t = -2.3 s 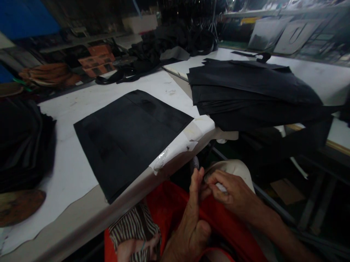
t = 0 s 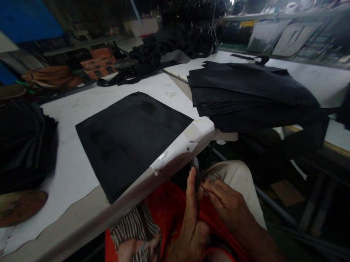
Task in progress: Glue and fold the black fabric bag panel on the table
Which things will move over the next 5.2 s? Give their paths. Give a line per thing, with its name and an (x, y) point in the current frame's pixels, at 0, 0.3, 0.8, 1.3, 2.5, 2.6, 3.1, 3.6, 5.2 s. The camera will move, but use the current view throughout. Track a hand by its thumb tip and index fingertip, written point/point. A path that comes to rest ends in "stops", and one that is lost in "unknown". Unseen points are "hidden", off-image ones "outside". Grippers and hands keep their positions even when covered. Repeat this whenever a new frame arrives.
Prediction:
crumpled white tissue: (201, 188) (212, 179) (203, 188) (217, 173) (199, 190) (195, 198) (189, 196) (187, 198) hidden
left hand: (201, 224)/(191, 175) (194, 226)/(187, 175) (176, 199)/(184, 171) (179, 203)/(191, 171) (159, 179)/(193, 162) (159, 179)/(193, 163) (165, 186)/(199, 172) (166, 183)/(200, 175) outside/(125, 227)
right hand: (211, 192)/(198, 189) (219, 185)/(210, 184) (212, 189)/(207, 191) (218, 175)/(216, 173) (207, 197)/(199, 197) (204, 204)/(194, 204) (196, 200)/(189, 204) (197, 198)/(190, 200) (130, 253)/(132, 261)

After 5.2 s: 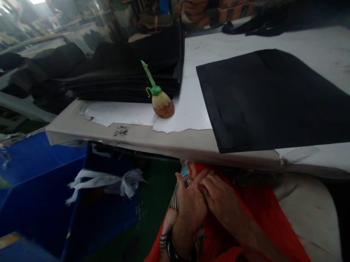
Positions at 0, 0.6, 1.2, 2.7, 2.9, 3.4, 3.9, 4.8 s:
crumpled white tissue: hidden (183, 209) (188, 199) (193, 178) (187, 198) (186, 192) (186, 198) (202, 192)
left hand: (178, 174)/(201, 166) (165, 169)/(186, 157) (165, 169)/(180, 156) (168, 168)/(181, 154) (167, 169)/(181, 155) stops
right hand: (203, 187)/(200, 192) (190, 210)/(187, 214) (194, 195)/(191, 201) (196, 180)/(194, 185) (191, 198)/(188, 205) (191, 193)/(188, 199) (189, 198)/(186, 204) (193, 192)/(195, 196)

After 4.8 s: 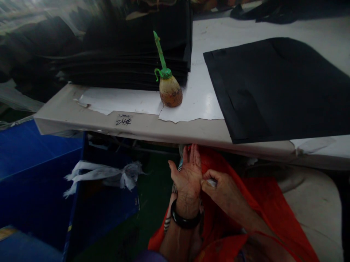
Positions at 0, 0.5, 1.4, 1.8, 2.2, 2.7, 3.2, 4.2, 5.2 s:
crumpled white tissue: (211, 183) (212, 182) (211, 192) (209, 192) (210, 201) (209, 193) (210, 188) (209, 190) (215, 190)
right hand: (202, 183)/(203, 187) (201, 179)/(205, 188) (199, 192)/(203, 196) (202, 194)/(203, 196) (199, 190)/(203, 196) (203, 195)/(202, 195) (200, 182)/(205, 187) (200, 193)/(203, 194) (205, 189)/(205, 191)

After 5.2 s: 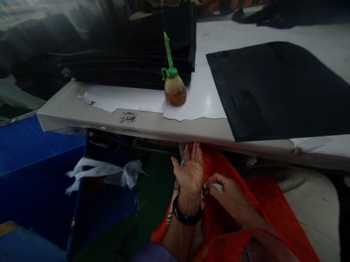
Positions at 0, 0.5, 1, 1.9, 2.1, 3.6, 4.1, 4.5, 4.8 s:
crumpled white tissue: (217, 186) (202, 183) (210, 188) (199, 191) (200, 198) hidden hidden (224, 201) (218, 202)
right hand: (207, 186)/(207, 188) (201, 192)/(198, 196) (199, 189)/(204, 189) (201, 194)/(198, 198) (202, 199)/(201, 205) unknown

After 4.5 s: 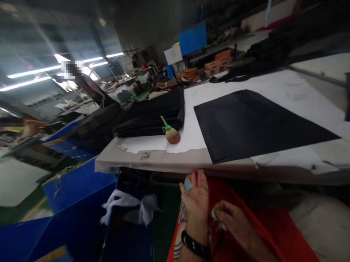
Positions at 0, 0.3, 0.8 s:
crumpled white tissue: (215, 216) (205, 214) (200, 225)
right hand: (211, 209)/(215, 218) (206, 216)/(206, 222) (201, 229)/(202, 234)

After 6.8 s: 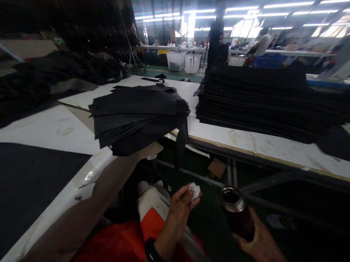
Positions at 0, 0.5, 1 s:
dark maroon thermos flask: (238, 214) (229, 215) (225, 217)
right hand: (238, 231)/(240, 210) (231, 230)/(231, 207) (231, 232)/(228, 209)

